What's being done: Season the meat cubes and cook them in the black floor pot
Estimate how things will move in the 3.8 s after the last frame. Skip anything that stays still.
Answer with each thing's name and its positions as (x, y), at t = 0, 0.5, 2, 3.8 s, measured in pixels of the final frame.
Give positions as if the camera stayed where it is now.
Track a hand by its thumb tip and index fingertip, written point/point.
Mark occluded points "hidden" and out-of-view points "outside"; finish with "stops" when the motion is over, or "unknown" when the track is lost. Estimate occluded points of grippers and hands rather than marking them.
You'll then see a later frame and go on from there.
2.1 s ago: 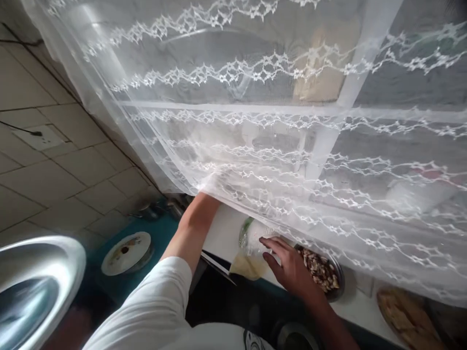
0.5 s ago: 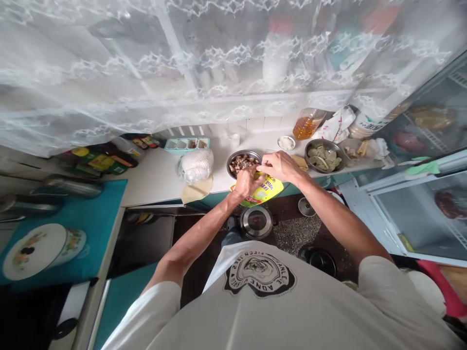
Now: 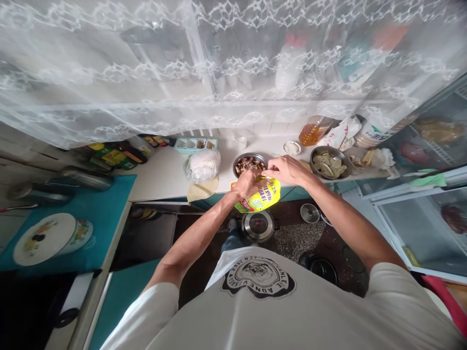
yellow seasoning pouch: (260, 193) (258, 196) (227, 179) (233, 172)
left hand: (274, 183)/(268, 181) (270, 185)/(267, 186) (219, 158)/(232, 165) (237, 160)/(232, 165)
right hand: (265, 173)/(269, 173) (267, 178)/(265, 178) (243, 181)/(241, 188) (240, 173)/(237, 177)

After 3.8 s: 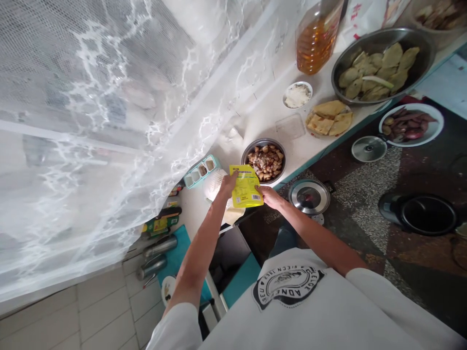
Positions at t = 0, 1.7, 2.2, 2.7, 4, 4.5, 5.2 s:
yellow seasoning pouch: (246, 186) (245, 187) (245, 186) (245, 186) (247, 185) (253, 190) (253, 204)

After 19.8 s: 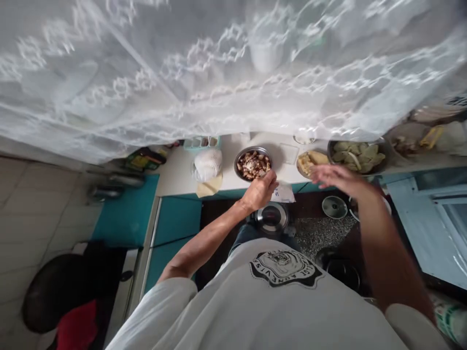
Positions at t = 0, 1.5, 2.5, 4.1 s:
small white seasoning packet: (282, 193) (198, 172) (192, 165) (217, 172)
left hand: (276, 183)/(276, 185) (226, 171)/(222, 172) (216, 171)/(218, 171) (222, 175)/(221, 173)

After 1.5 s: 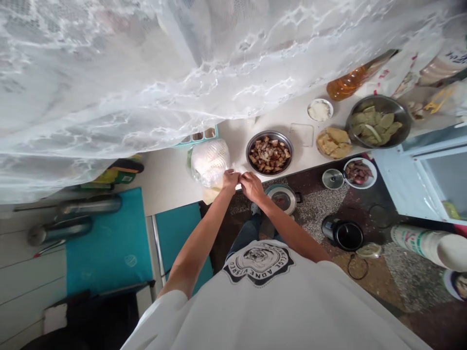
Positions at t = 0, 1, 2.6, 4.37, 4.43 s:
small white seasoning packet: (239, 183) (229, 175) (242, 173) (236, 169) (237, 171)
left hand: (243, 169)/(237, 170) (230, 170)/(232, 170) (233, 172)/(229, 170) (230, 167)/(230, 165) (229, 169)/(229, 166)
right hand: (242, 183)/(237, 182) (247, 178)/(240, 175) (237, 182)/(241, 175) (246, 184)/(249, 175) (249, 186)/(251, 179)

